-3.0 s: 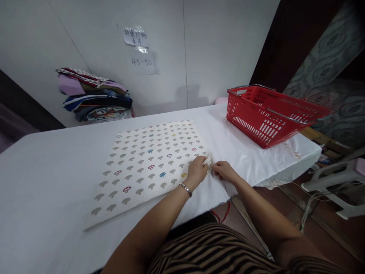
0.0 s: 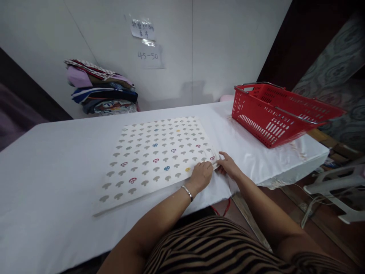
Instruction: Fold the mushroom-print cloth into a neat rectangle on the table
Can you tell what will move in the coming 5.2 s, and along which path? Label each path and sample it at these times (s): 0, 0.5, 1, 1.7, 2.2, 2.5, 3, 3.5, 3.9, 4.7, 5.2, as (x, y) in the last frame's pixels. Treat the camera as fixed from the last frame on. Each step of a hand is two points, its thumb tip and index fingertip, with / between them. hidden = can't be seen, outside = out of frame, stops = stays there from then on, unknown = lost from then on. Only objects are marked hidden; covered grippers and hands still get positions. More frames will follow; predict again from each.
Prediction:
left hand: (211, 170)/(212, 171) (210, 171)/(211, 169) (209, 171)/(211, 168) (209, 172)/(211, 170) (210, 172)/(213, 169) (207, 173)/(211, 172) (179, 180)/(184, 178) (167, 186)/(174, 182) (165, 187)/(174, 181) (164, 184)/(171, 173) (167, 185)/(171, 181)
right hand: (216, 162)/(218, 153) (213, 163)/(217, 152) (219, 162)/(220, 164) (217, 164)/(220, 168) (214, 159)/(215, 167) (215, 164)/(217, 166) (217, 164)/(218, 168) (217, 165)/(219, 167) (216, 163)/(219, 154) (186, 178)/(179, 174) (184, 177)/(178, 173)

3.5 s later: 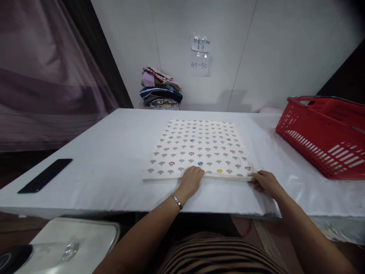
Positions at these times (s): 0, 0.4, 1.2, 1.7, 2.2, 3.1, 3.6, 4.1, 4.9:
left hand: (197, 177)/(203, 176) (196, 177)/(204, 175) (195, 174)/(202, 167) (198, 176)/(203, 173) (200, 174)/(203, 174) (202, 180)/(203, 181) (201, 178)/(202, 179) stops
right hand: (251, 174)/(252, 177) (251, 171)/(255, 164) (216, 176)/(210, 170) (214, 175)/(209, 169) (214, 175)/(210, 171) (213, 181)/(205, 174) (223, 181)/(217, 178) (214, 177)/(210, 177) (214, 178)/(209, 177)

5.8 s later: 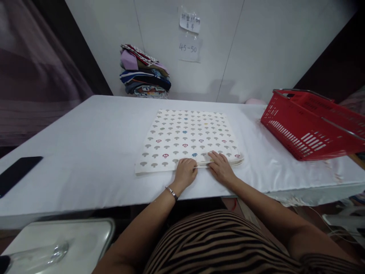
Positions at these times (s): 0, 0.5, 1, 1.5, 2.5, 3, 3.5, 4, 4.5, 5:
left hand: (195, 168)/(197, 168) (195, 169)/(197, 170) (196, 168)/(200, 169) (205, 169)/(206, 172) (203, 167)/(206, 166) (202, 166)/(203, 168) (201, 170)/(204, 168) stops
right hand: (210, 167)/(209, 167) (220, 168)/(217, 168) (220, 168)/(216, 168) (220, 168)/(217, 169) (220, 167)/(215, 167) (220, 165)/(216, 166) (223, 170)/(218, 169) (225, 165)/(219, 165) (230, 168)/(223, 167) (240, 166)/(233, 163)

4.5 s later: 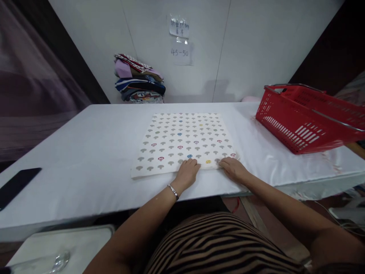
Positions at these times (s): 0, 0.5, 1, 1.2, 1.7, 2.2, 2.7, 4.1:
left hand: (194, 169)/(199, 168) (195, 169)/(200, 168) (192, 170)/(196, 167) (192, 170)/(196, 169) (167, 171)/(171, 170) (134, 179)/(142, 174) (134, 180)/(136, 170) (132, 179)/(129, 176)
right hand: (226, 167)/(219, 166) (236, 164)/(229, 162) (208, 169)/(201, 165) (204, 168)/(197, 167) (210, 170)/(199, 164) (211, 172)/(201, 169) (185, 171)/(176, 170) (137, 179)/(134, 178)

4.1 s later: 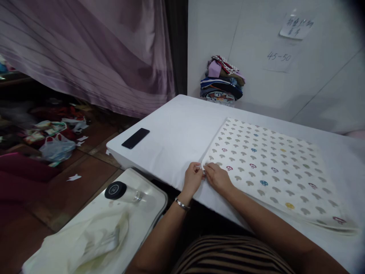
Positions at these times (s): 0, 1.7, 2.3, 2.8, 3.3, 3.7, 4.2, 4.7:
mushroom-print cloth: (263, 161) (267, 156) (266, 156) (267, 157) (266, 157) (266, 157) (266, 157) (257, 155)
right hand: (206, 172)/(202, 168) (348, 220)/(349, 225) (344, 220)/(344, 221) (356, 221)/(363, 229) (351, 220)/(352, 217) (347, 210)/(349, 218) (340, 208)/(347, 209) (330, 212)/(350, 226)

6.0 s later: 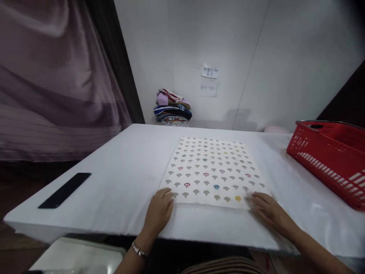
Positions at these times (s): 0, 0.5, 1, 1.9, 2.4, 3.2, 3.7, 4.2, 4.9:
mushroom-print cloth: (211, 167) (213, 169) (214, 170) (212, 170) (212, 170) (209, 172) (209, 173) (209, 174) (209, 177)
left hand: (169, 201)/(173, 195) (159, 202)/(170, 197) (159, 209)/(169, 203) (185, 171)/(180, 163) (188, 159)/(183, 153) (184, 138)/(180, 136) (183, 137)/(182, 138) (181, 137)/(180, 135) (188, 143)/(185, 139)
right hand: (258, 210)/(251, 200) (268, 214)/(258, 204) (272, 215)/(262, 209) (241, 175)/(241, 167) (233, 162)/(234, 156) (241, 141)/(242, 141) (242, 143)/(243, 142) (240, 142)/(243, 140) (231, 144)/(233, 142)

